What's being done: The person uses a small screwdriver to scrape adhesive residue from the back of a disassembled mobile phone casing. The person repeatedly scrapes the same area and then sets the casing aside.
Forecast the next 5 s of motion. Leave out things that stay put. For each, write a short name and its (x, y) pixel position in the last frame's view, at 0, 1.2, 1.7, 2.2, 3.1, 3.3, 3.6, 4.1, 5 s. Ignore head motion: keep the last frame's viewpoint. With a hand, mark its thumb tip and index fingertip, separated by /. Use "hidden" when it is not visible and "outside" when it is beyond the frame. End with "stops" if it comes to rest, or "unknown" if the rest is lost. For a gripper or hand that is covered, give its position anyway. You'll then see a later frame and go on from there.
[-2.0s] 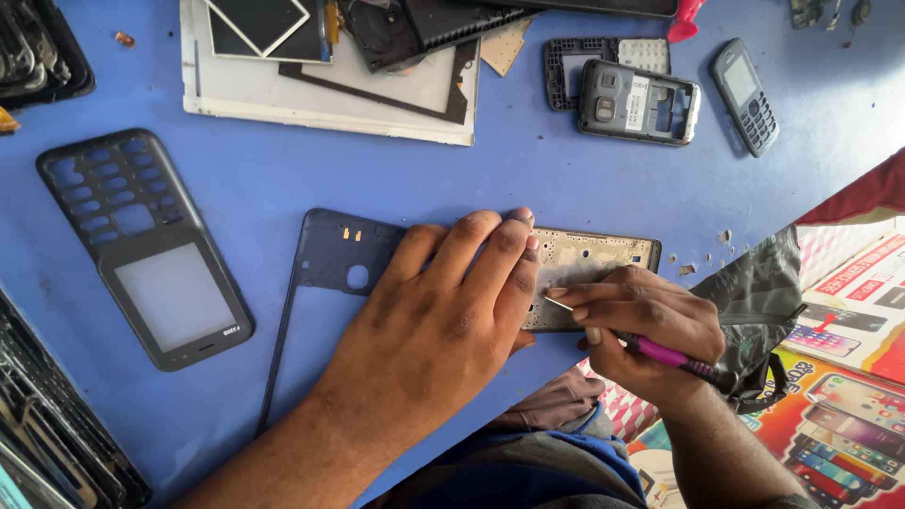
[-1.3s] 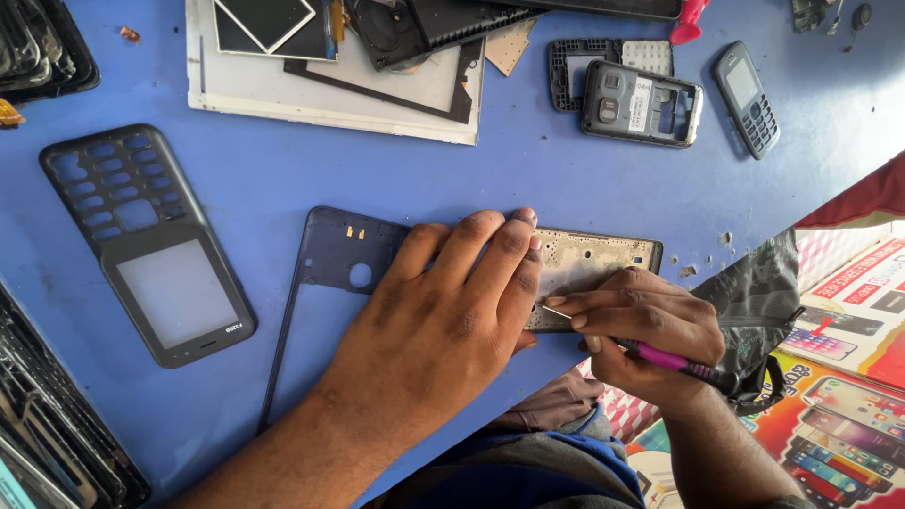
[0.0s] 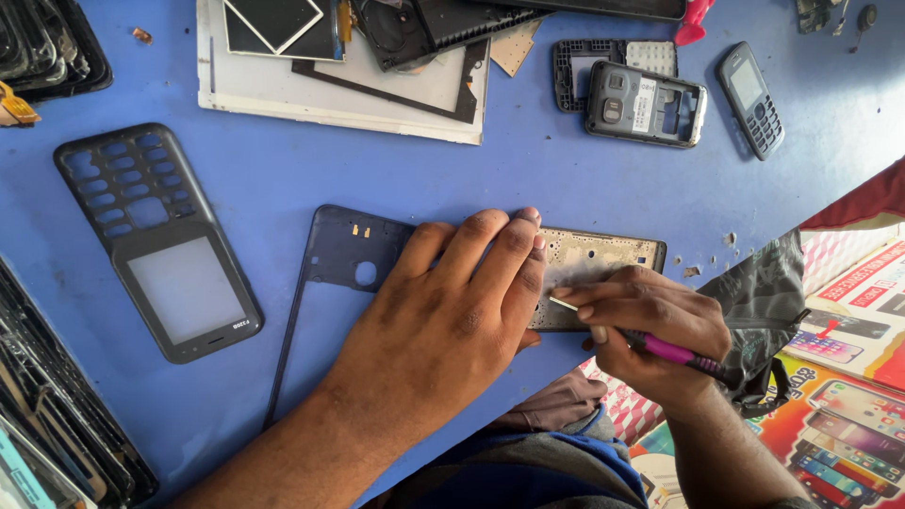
right hand: (585, 310)/(594, 311) (576, 319)/(581, 315) (585, 310)/(589, 307) (583, 311)/(587, 309) (592, 321)/(597, 320) (588, 325)/(595, 329) (592, 312)/(598, 318) stops

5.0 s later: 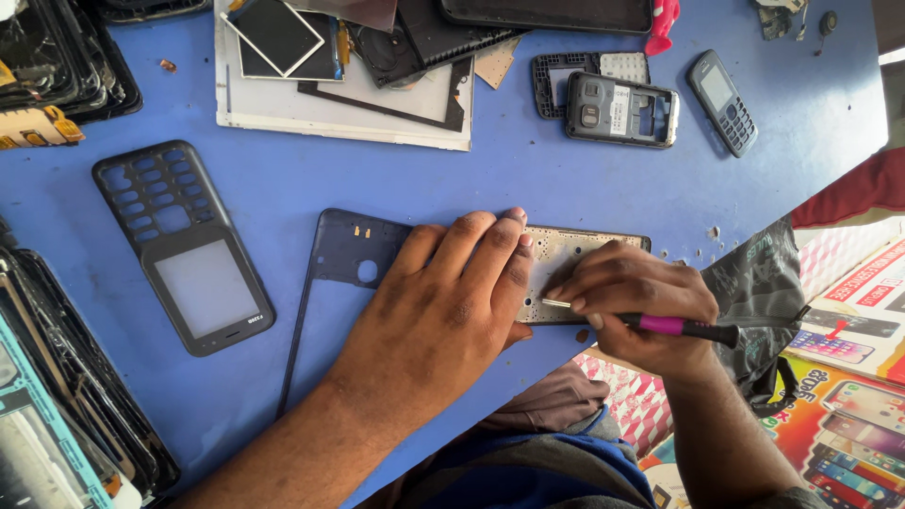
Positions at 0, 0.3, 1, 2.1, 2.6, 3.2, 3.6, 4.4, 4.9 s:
left hand: (521, 338)/(517, 241) (520, 338)/(517, 244) (520, 342)/(519, 244) (523, 342)/(524, 243) (521, 340)/(522, 244) (523, 336)/(521, 243) (519, 309)/(520, 226) (523, 324)/(520, 231) (520, 330)/(520, 232)

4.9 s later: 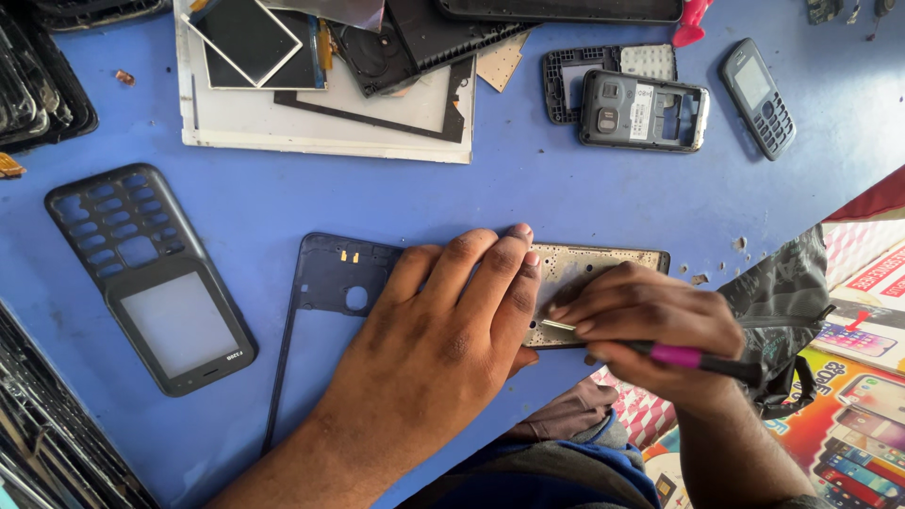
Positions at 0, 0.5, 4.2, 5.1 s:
small screwdriver with pink and black handle: (652, 351) (689, 335) hidden hidden
smartphone casing with bare metal plate: (564, 294) (551, 302) (570, 316) (561, 313)
left hand: (522, 363)/(522, 259) (526, 371)/(537, 243) (525, 384)/(519, 286) (506, 377)/(502, 278)
right hand: (578, 346)/(589, 328) (678, 366)/(623, 301) unknown

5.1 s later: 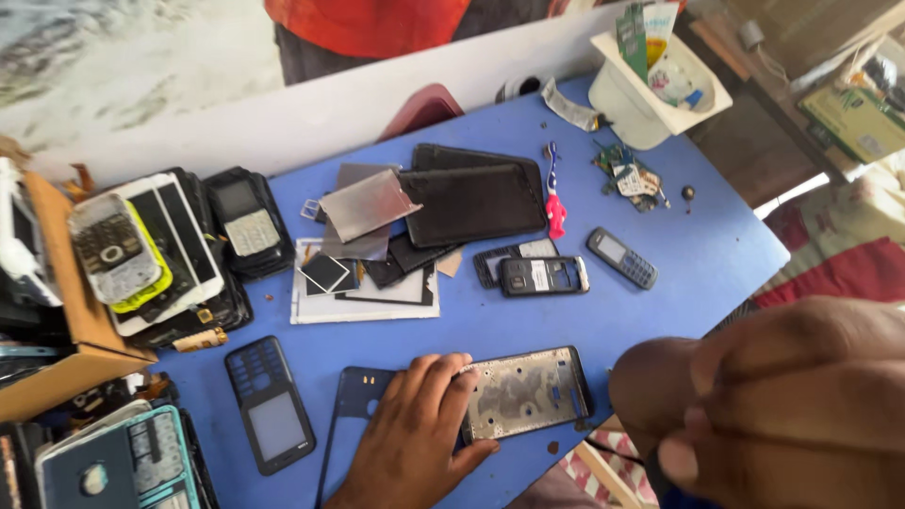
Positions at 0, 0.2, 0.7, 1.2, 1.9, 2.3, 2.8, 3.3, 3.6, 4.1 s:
small screwdriver with pink and black handle: hidden hidden hidden hidden hidden hidden hidden (404, 406) (422, 477) outside
smartphone casing with bare metal plate: (516, 393) (516, 390) (523, 389) (520, 385) (515, 387) (515, 386) (516, 385) (530, 369) (539, 358) (522, 390)
left hand: (491, 451)/(468, 371) (492, 449)/(468, 370) (496, 451)/(474, 369) (496, 444)/(470, 367) (490, 449)/(468, 370) (491, 449)/(467, 368) (488, 441)/(468, 363) (488, 429)/(475, 364) (493, 440)/(489, 377) (502, 442)/(476, 375)
right hand: (679, 398)/(706, 417) (682, 415)/(708, 429) (671, 455)/(698, 465) (672, 483)/(700, 487) (662, 486)/(685, 480) (653, 466)/(673, 454) (560, 371)/(564, 337) (438, 463)/(432, 426) (464, 501)/(468, 468) outside/(574, 497)

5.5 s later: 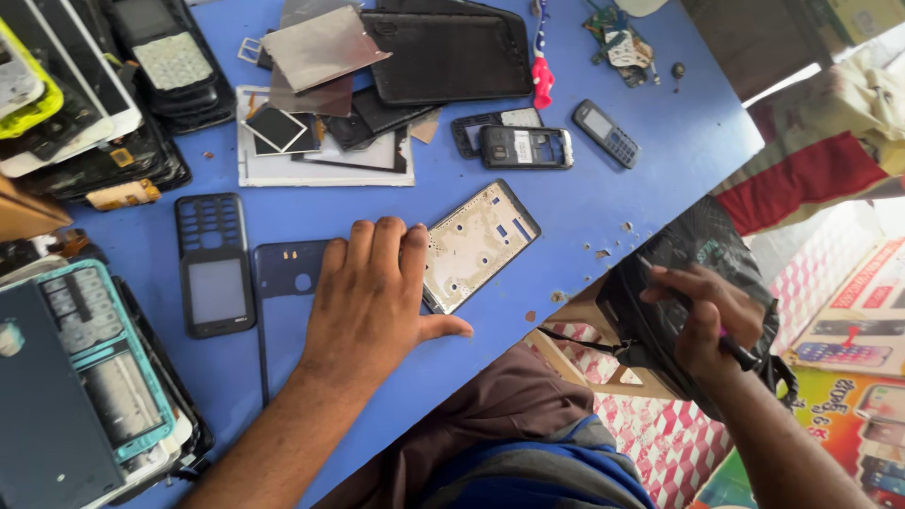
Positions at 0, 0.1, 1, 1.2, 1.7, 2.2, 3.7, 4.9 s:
small screwdriver with pink and black handle: (700, 318) (680, 294) (522, 268) (510, 274) (503, 256) (523, 267) (533, 284) (540, 277)
smartphone casing with bare metal plate: (468, 250) (466, 250) (458, 234) (460, 232) (458, 234) (458, 228) (463, 235) (463, 234)
left hand: (468, 338)/(408, 234) (475, 345)/(402, 245) (455, 316)/(411, 235) (455, 311)/(412, 235) (450, 307)/(415, 245) (454, 305)/(414, 232) (457, 304)/(424, 225) (457, 304)/(423, 222)
right hand: (705, 303)/(662, 269) (661, 265)/(644, 248) (486, 261)/(486, 253) (476, 266)/(476, 257) (472, 251)/(471, 245) (489, 272)/(491, 255) (494, 284)/(499, 277) (498, 281)/(503, 279)

